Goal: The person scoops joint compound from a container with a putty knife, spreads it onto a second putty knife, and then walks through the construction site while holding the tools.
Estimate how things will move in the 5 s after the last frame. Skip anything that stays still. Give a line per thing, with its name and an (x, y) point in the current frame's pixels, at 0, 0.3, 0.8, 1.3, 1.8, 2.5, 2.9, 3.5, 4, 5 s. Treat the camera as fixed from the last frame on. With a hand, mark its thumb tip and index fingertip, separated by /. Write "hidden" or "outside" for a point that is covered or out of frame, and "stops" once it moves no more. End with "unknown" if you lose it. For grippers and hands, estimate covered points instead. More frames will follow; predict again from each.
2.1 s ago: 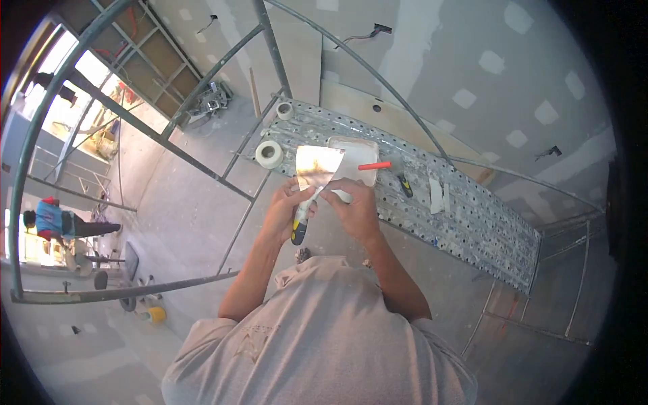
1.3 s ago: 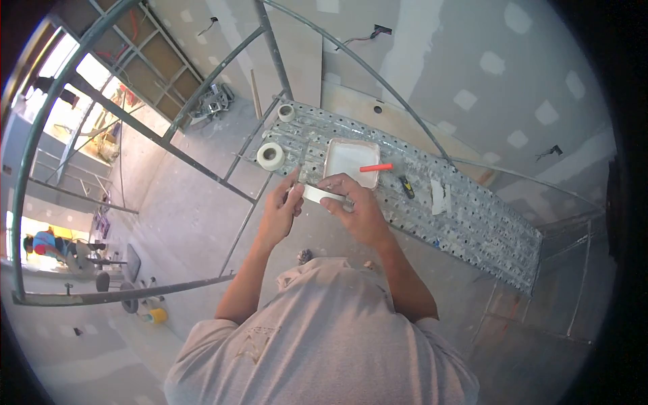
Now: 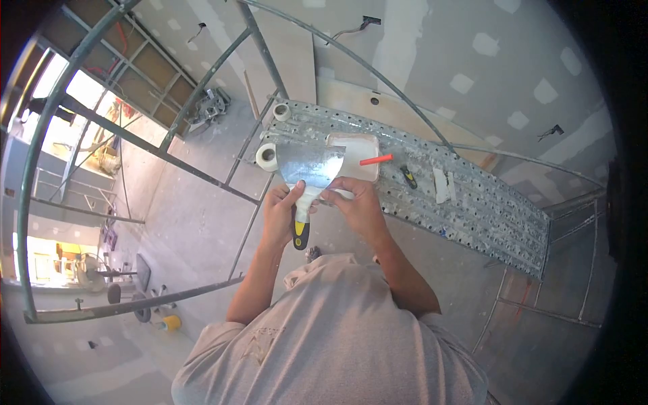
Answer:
wide putty knife with taped handle: (306, 187) (310, 189) (301, 186) (305, 193) (307, 189) (314, 183) (327, 181) (337, 198) (398, 202) (454, 209)
masking tape roll: (343, 193) (342, 196) (326, 206) (340, 205) (343, 208) (358, 238) (383, 200) (366, 211) (415, 223) hidden
left hand: (302, 182)/(309, 188) (303, 184)/(311, 182) (305, 188)/(312, 190) (296, 187)/(315, 205) (314, 198)/(317, 200) (323, 187)/(323, 192) (329, 185)/(332, 178) (332, 206)/(324, 208) (389, 203)/(385, 211) (453, 216)/(450, 216)
right hand: (326, 194)/(328, 190) (325, 198)/(325, 195) (320, 203)/(322, 190) (322, 200)/(334, 193) (328, 202)/(337, 196) (348, 223)/(346, 223) (358, 196)/(359, 194) (342, 210)/(352, 214) (401, 211)/(401, 219) (447, 232)/(455, 226)

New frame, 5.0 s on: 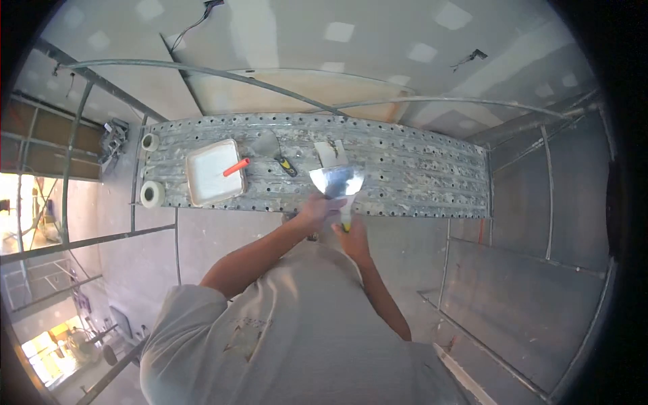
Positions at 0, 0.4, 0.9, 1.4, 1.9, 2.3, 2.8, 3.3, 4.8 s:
wide putty knife with taped handle: (340, 192) (359, 167) (385, 169) (380, 179) stops
putty knife with black and yellow handle: (276, 155) (276, 155) (269, 149) (288, 182) (155, 216) (171, 203) (177, 194) stops
red-handled mixing tool: (235, 168) (235, 168) (235, 168) (235, 168) (231, 170) (222, 170) (240, 154) (244, 170) (228, 176)
left hand: (341, 201)/(340, 198) (337, 176)/(342, 176) (289, 160)/(270, 155) (289, 209)/(281, 190) (170, 218)/(165, 218) (185, 206)/(182, 208) (191, 204)/(182, 198) stops
right hand: (334, 225)/(343, 213) (357, 194)/(368, 188) (391, 188)/(405, 176) (406, 191)/(404, 177) (241, 171)/(233, 157) (207, 180)/(206, 176) (221, 163)/(226, 157) (228, 176)/(227, 176) (213, 182)/(216, 178)

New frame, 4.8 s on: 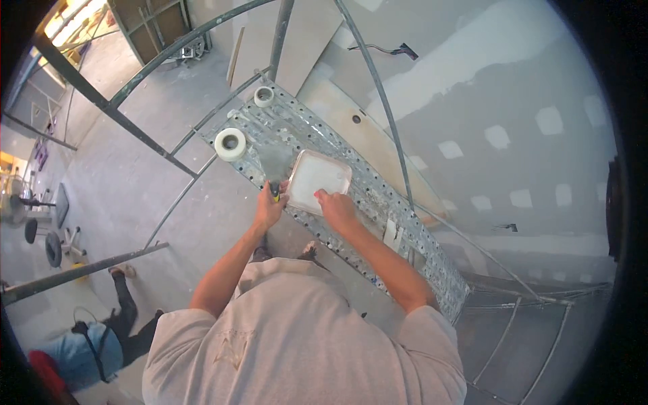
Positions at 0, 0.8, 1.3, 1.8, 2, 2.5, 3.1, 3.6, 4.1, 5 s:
red-handled mixing tool: (320, 194) (340, 168) (347, 178) (332, 185) (336, 192) (320, 190) (335, 205) (329, 197) (327, 210) (330, 181)
left hand: (287, 196)/(282, 183) (287, 195)/(280, 186) (287, 195)/(280, 185) (287, 196)/(283, 188) (288, 195)/(284, 186) (287, 195)/(282, 186) (282, 192)/(274, 185) (278, 178)/(274, 167) (254, 174)/(254, 164) (283, 189)/(285, 175)
right hand: (325, 198)/(328, 196) (341, 175)/(345, 173) (342, 179)/(348, 173) (329, 188)/(337, 182) (333, 201)/(339, 197) (316, 196)/(326, 194) (330, 204)/(337, 204) (335, 201)/(339, 199) (331, 208)/(337, 211) (333, 183)/(336, 186)

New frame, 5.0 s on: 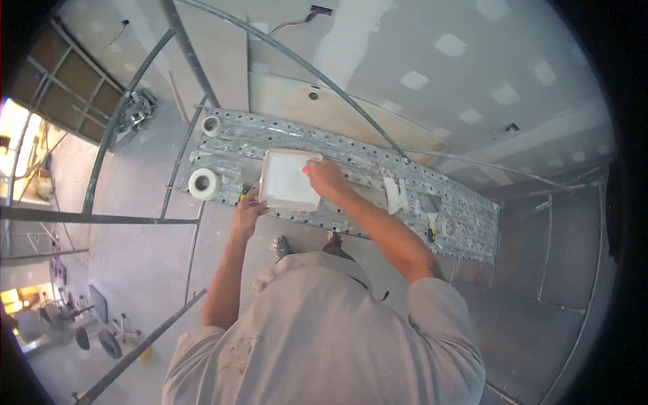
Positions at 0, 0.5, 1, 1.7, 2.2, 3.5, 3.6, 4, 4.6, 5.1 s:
red-handled mixing tool: (307, 171) (293, 197) (311, 180) (313, 181) (294, 174) (289, 184) (286, 192) (304, 196) (310, 197) (284, 198)
right hand: (305, 175)/(310, 175) (294, 194)/(298, 193) (303, 183)/(309, 182) (305, 184)/(313, 179) (295, 176)/(302, 174) (285, 188)/(294, 182) (282, 196)/(291, 190) (301, 203)/(304, 192) (305, 204)/(312, 193) (283, 205)/(290, 203)

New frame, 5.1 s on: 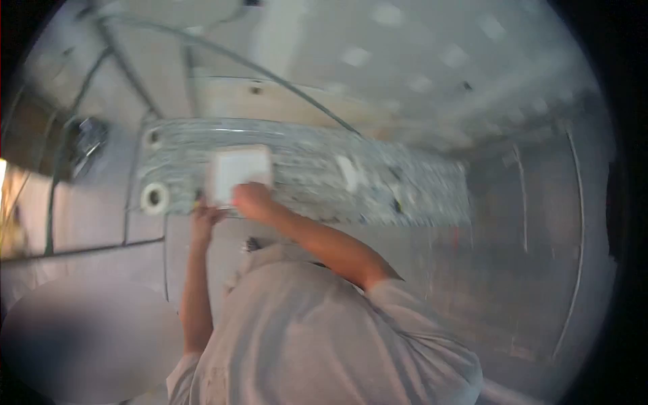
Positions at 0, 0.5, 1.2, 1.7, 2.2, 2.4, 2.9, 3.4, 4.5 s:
red-handled mixing tool: (237, 196) (255, 196) (233, 200) (279, 201) stops
flat metal scrapers with white grips: (350, 173) (350, 173) (350, 173) (350, 173) (352, 174) (350, 174) (372, 167) (393, 258) (272, 295)
left hand: (214, 206)/(211, 196) (211, 207)/(205, 193) (219, 204)/(210, 191) (215, 213)/(206, 202) (312, 233)/(307, 226) (360, 217)/(354, 212) (343, 203)/(343, 196) (329, 254)/(331, 245) (287, 310)/(278, 305)
right hand: (237, 203)/(243, 200) (253, 200)/(257, 188) (227, 205)/(236, 192) (323, 156)/(323, 155) (358, 178)/(359, 158) (356, 174)/(362, 151) (377, 170)/(380, 162) (420, 247)/(436, 259) (345, 270)/(336, 259)

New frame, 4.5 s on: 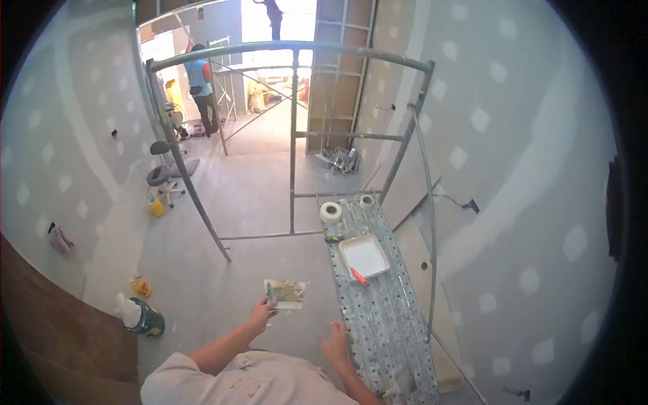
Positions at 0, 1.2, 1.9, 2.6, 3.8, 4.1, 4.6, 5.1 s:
flat metal scrapers with white grips: (285, 294) (115, 201) (160, 141) (223, 105) (283, 70) (299, 58) (288, 85) (224, 119)
dark work gloves: hidden hidden hidden (339, 33) (359, 14) (342, 84) (292, 110) (232, 139)
left hand: (275, 303)/(276, 299) (117, 214)/(117, 212) (156, 150)/(158, 150) (219, 111)/(220, 113) (278, 76)/(280, 78) (297, 67)/(300, 66) (281, 92)/(287, 89) (231, 127)/(233, 133)
right hand: (321, 337)/(330, 326) (177, 227)/(181, 228) (211, 186)/(213, 189) (289, 137)/(293, 140) (340, 7)/(346, 8) (337, 65)/(336, 67) (288, 97)/(291, 97) (224, 126)/(225, 131)

